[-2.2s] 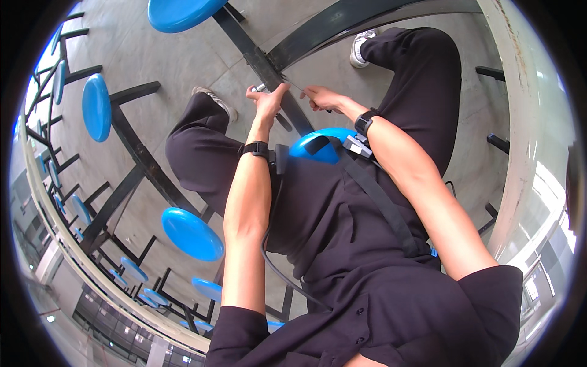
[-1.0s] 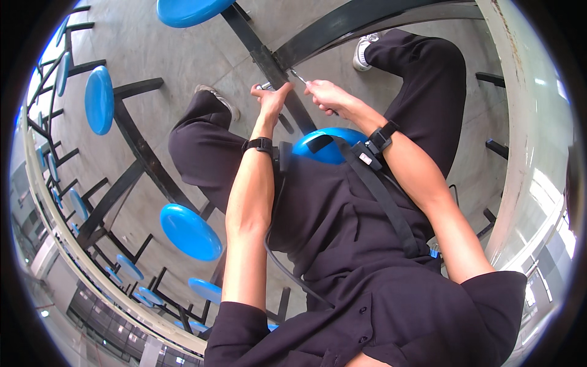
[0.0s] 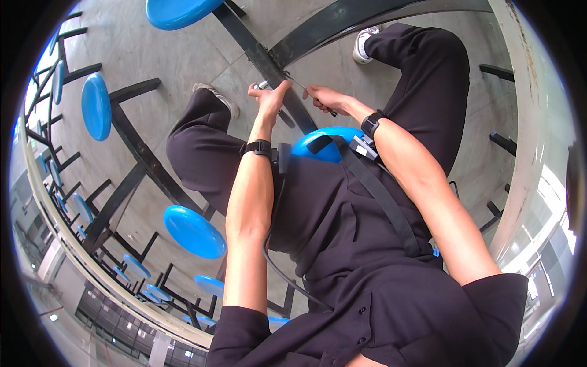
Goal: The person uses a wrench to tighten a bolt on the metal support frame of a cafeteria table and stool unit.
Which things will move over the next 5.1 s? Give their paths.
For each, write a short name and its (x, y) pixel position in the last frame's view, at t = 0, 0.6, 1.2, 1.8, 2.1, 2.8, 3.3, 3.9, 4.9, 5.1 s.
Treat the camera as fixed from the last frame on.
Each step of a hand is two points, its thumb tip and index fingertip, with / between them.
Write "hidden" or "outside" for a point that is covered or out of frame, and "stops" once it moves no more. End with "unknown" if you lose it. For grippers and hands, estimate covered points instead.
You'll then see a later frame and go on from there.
left hand: (291, 84)/(258, 88) (291, 84)/(258, 88) (293, 85)/(261, 88) (285, 79)/(260, 82) (278, 75)/(254, 83) stops
right hand: (308, 91)/(305, 100) (307, 92)/(306, 100) (306, 90)/(307, 98) (304, 81)/(297, 92) (308, 82)/(314, 94) (304, 86)/(312, 95) (300, 83)/(303, 94) (301, 83)/(304, 92) (306, 82)/(302, 88) (301, 83)/(298, 88)

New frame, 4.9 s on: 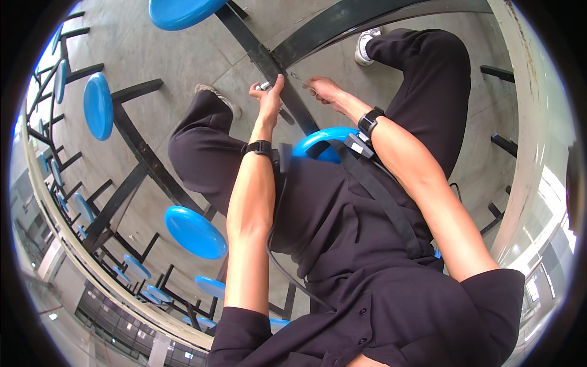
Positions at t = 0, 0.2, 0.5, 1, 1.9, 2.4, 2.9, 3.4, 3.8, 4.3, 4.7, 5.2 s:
right hand: (308, 83)/(304, 89) (303, 84)/(300, 90) (301, 83)/(299, 89) (302, 83)/(299, 88) (312, 78)/(308, 81) (300, 82)/(297, 87) (300, 82)/(297, 88) (295, 83)/(292, 87) (301, 88)/(308, 81) (287, 87)/(303, 80) (306, 85)/(309, 93) (316, 85)/(320, 98)

